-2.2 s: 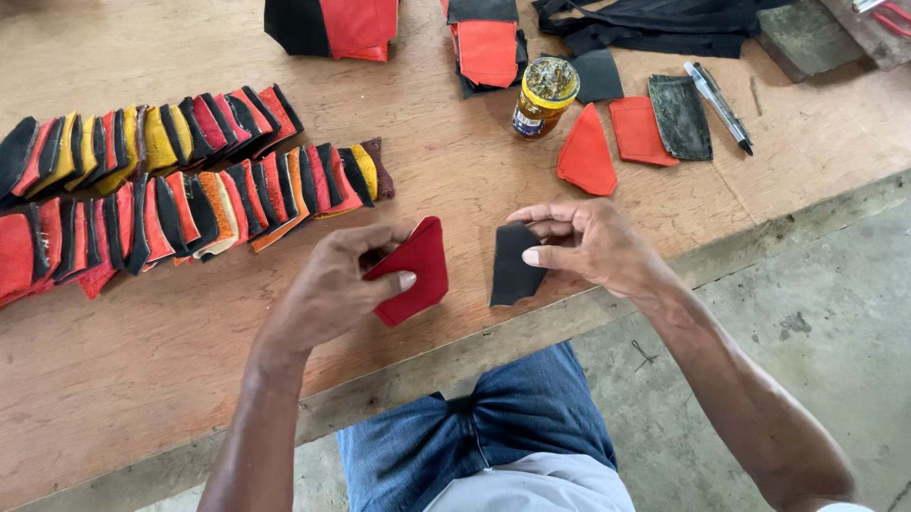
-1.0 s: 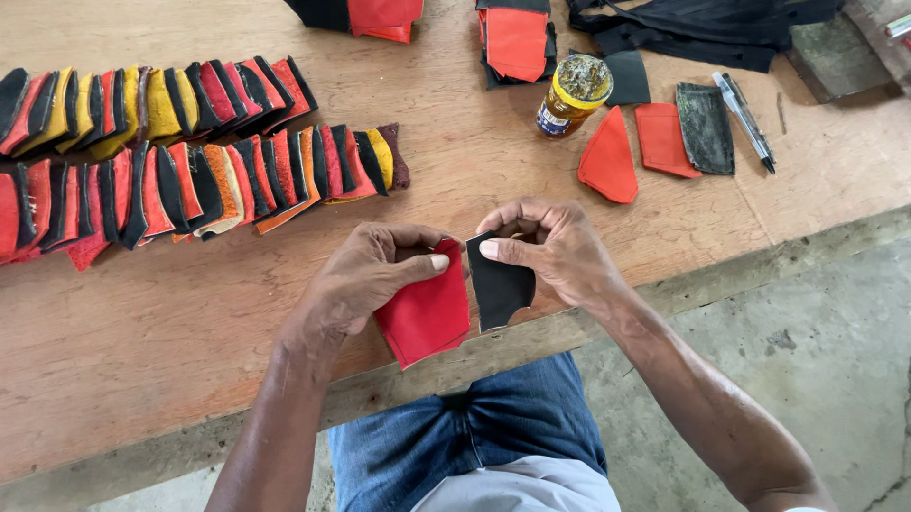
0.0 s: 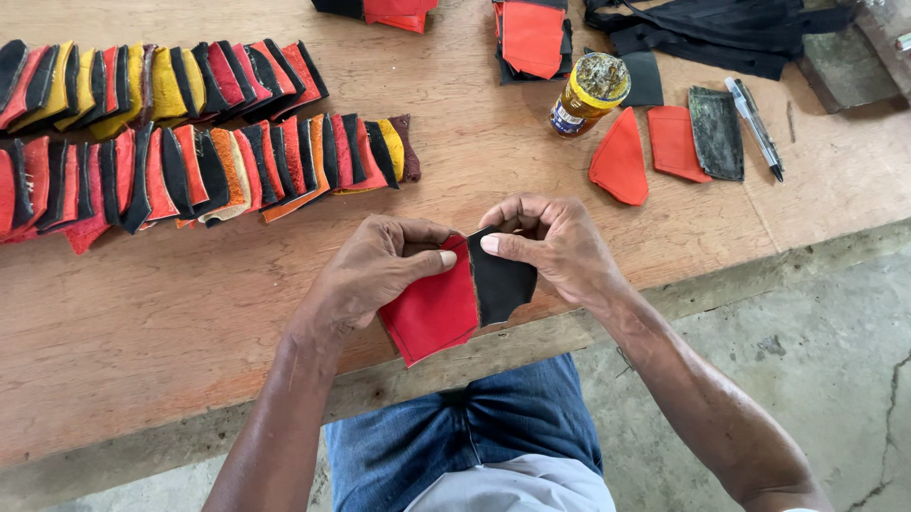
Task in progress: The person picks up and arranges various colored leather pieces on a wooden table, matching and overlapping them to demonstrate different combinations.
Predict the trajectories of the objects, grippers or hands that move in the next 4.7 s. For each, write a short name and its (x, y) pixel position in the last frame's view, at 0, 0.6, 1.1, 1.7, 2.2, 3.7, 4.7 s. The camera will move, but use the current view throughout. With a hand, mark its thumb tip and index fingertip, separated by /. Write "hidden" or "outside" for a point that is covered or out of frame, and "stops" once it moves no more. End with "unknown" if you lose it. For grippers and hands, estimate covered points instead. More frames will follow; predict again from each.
crimson leather piece: (431, 303) (431, 306) (429, 308) (431, 316) (434, 309) (465, 321) (507, 299)
notched black leather piece: (501, 279) (501, 282) (500, 291) (493, 297) (500, 284) (474, 259) (430, 296)
left hand: (452, 260)/(459, 245) (453, 261)/(460, 251) (456, 261)/(461, 256) (460, 263)/(464, 263) (456, 272)/(460, 256) (449, 277)/(425, 265) (455, 323)/(437, 260)
right hand: (487, 245)/(486, 231) (486, 249)/(483, 236) (485, 254)/(481, 240) (476, 257)/(476, 247) (490, 262)/(480, 238) (479, 253)/(487, 193) (481, 310)/(472, 262)

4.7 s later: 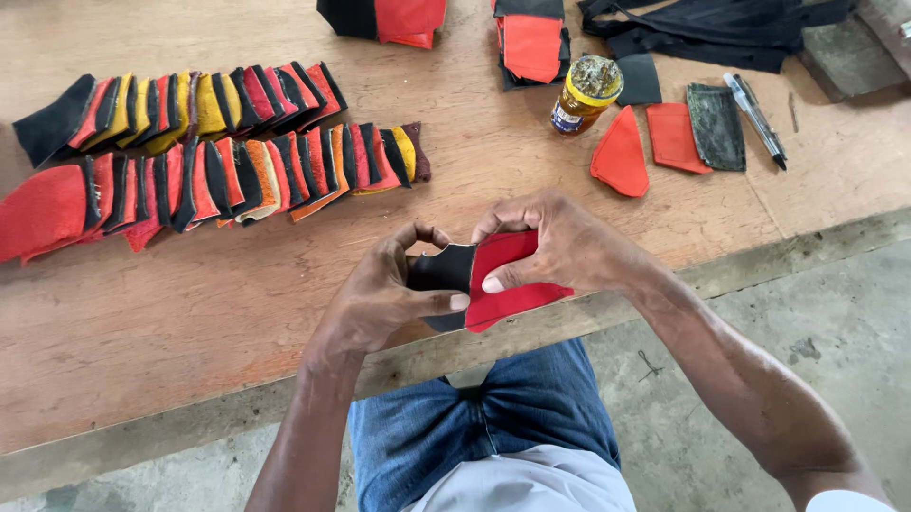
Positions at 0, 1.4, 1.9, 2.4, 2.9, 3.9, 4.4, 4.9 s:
crimson leather piece: (512, 282) (492, 253) (481, 256) (483, 256) stops
notched black leather piece: (441, 280) (424, 257) (416, 266) (421, 266) (424, 266) (430, 268) stops
left hand: (464, 304)/(447, 249) (446, 270)/(420, 234) (429, 245)/(417, 218) (436, 244)/(429, 221) (440, 243)/(433, 223) (448, 238)/(448, 226) stops
right hand: (489, 292)/(479, 249) (475, 254)/(464, 208) (463, 244)/(459, 211) (462, 237)/(462, 215) (466, 235)/(469, 214) stops

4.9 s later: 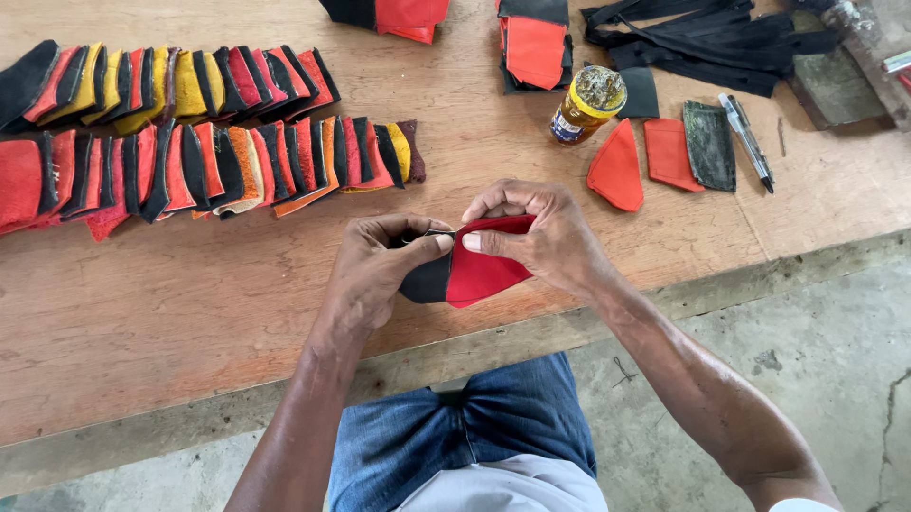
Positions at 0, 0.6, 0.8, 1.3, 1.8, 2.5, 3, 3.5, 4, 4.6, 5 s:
crimson leather piece: (487, 265) (484, 264) (484, 268) (503, 278) (500, 280) (498, 270) (496, 262) (500, 256) (494, 258) (491, 212) (493, 220)
notched black leather piece: (426, 272) (424, 273) (425, 276) (435, 290) (434, 292) (432, 280) (433, 274) (438, 269) (436, 269) (428, 250) (429, 262)
left hand: (446, 243)/(444, 232) (446, 241)/(446, 232) (446, 244)/(448, 240) (449, 263)/(459, 243) (453, 260)/(463, 243) (450, 256)/(454, 225) (446, 258)/(442, 203) (452, 258)/(443, 202) (452, 258)/(447, 214) (434, 235)/(427, 205) (435, 241)/(435, 219)
right hand: (467, 244)/(471, 224) (464, 244)/(468, 226) (465, 248)/(469, 231) (480, 253)/(471, 232) (482, 258)/(472, 231) (475, 248)/(477, 219) (477, 259)/(473, 225) (482, 259)/(477, 222) (474, 259)/(476, 229) (498, 245)/(471, 189) (470, 247)/(470, 214)

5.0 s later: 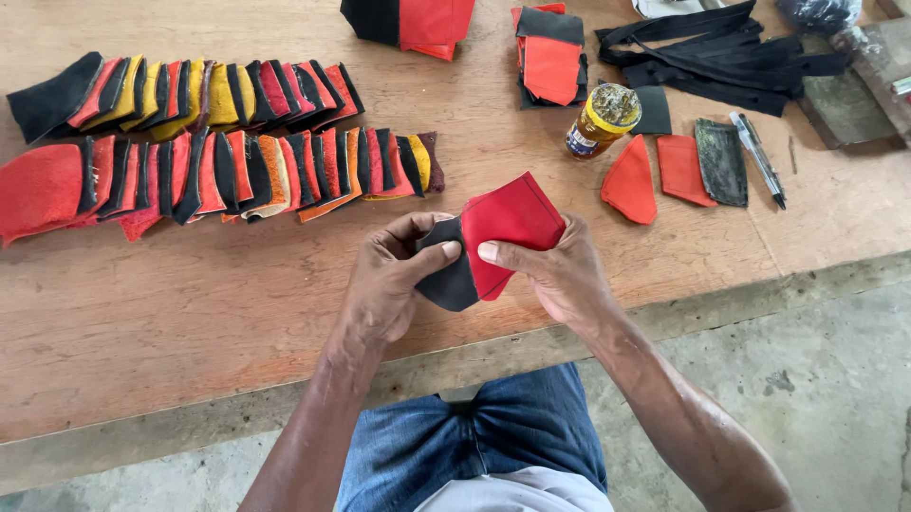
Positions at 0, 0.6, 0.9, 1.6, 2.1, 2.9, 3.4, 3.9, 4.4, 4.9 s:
crimson leather piece: (510, 228) (506, 230) (520, 219) (527, 209) (524, 219) (529, 226) (512, 222) (509, 262) (518, 289) (528, 286)
notched black leather piece: (447, 267) (449, 266) (460, 264) (457, 240) (460, 258) (468, 276) (458, 264) (448, 303) (468, 261) (467, 253)
left hand: (453, 247)/(453, 227) (460, 250)/(452, 230) (463, 251)/(459, 222) (470, 245)/(444, 201) (459, 246)/(463, 234) (478, 237)/(476, 244) (486, 249)/(476, 227) (438, 212)/(450, 211) (487, 285)/(476, 246) (486, 281)/(476, 235)
right hand: (488, 253)/(488, 222) (475, 257)/(480, 237) (497, 230)/(495, 209) (498, 255)/(498, 218) (495, 258)/(495, 230) (483, 267)/(486, 227) (487, 290)/(485, 251) (486, 322)/(485, 272) (523, 280)/(510, 228) (498, 242)/(485, 212)

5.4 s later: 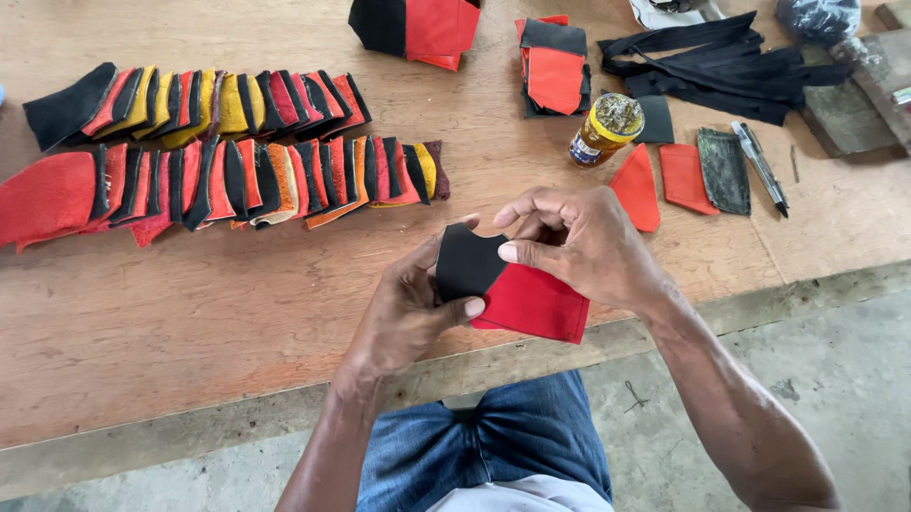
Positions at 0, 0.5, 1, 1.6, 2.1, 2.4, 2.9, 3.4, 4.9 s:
crimson leather piece: (532, 302) (545, 282) (509, 199) (431, 46) stops
notched black leather piece: (468, 263) (475, 251) (460, 169) (383, 5) (383, 22) stops
orange-red leather piece: (349, 101) (349, 101) (349, 101) (349, 101) (349, 101) (352, 102) (348, 94) (419, 123) (431, 273)
squarish black leather piece: (360, 97) (360, 97) (360, 97) (360, 97) (360, 97) (365, 100) (367, 77) (436, 91) (517, 293)
left hand: (490, 307)/(478, 222) (472, 317)/(473, 229) (443, 299)/(404, 236) (433, 286)/(422, 249) (440, 284)/(422, 247) (355, 132)/(336, 87) (339, 106)/(323, 65) (364, 107)/(392, 132) (400, 287)/(400, 275)
right hand: (505, 255)/(504, 226) (512, 234)/(509, 211) (499, 178)/(486, 151) (410, 9)/outside (364, 87)/(372, 81) (354, 101)/(360, 74) (364, 86)/(342, 57) (475, 126)/(473, 105) (519, 292)/(506, 258)

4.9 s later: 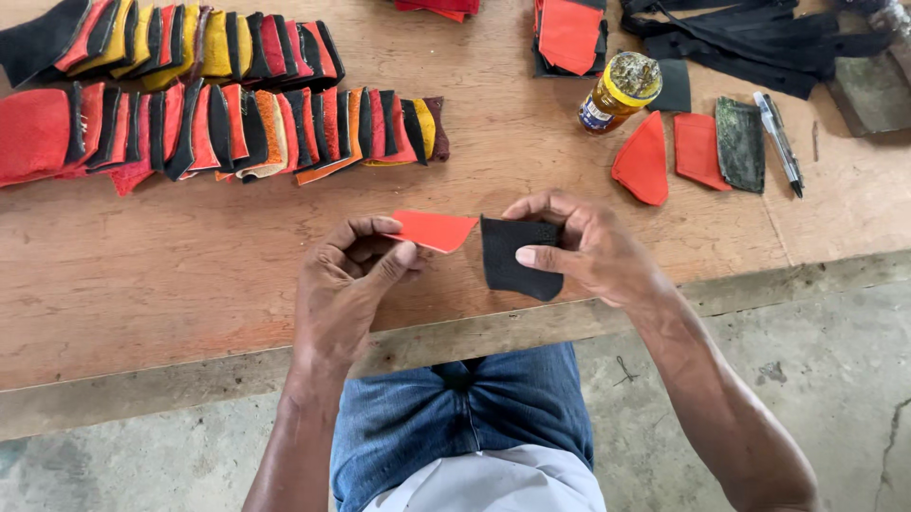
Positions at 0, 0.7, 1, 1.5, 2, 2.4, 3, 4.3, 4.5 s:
orange-red leather piece: (431, 230) (412, 263) (418, 271) (426, 273) (429, 274) (429, 273) (431, 278) (438, 288) (438, 289)
squarish black leather piece: (520, 257) (521, 290) (525, 254) (499, 258) (494, 256) (494, 257) (495, 264) (506, 269) (511, 267)
left hand: (398, 242)/(399, 230) (415, 252)/(399, 220) (425, 251)/(423, 218) (440, 246)/(431, 214) (439, 245)/(430, 213) (439, 245)/(430, 213) (448, 249)/(437, 218) (452, 266)/(450, 217) (453, 269)/(451, 213)
right hand: (522, 256)/(511, 221) (524, 320)/(492, 235) (511, 244)/(509, 221) (480, 242)/(476, 222) (473, 239)/(470, 221) (471, 241)/(470, 224) (470, 251)/(469, 236) (480, 266)/(472, 246) (483, 262)/(471, 249)

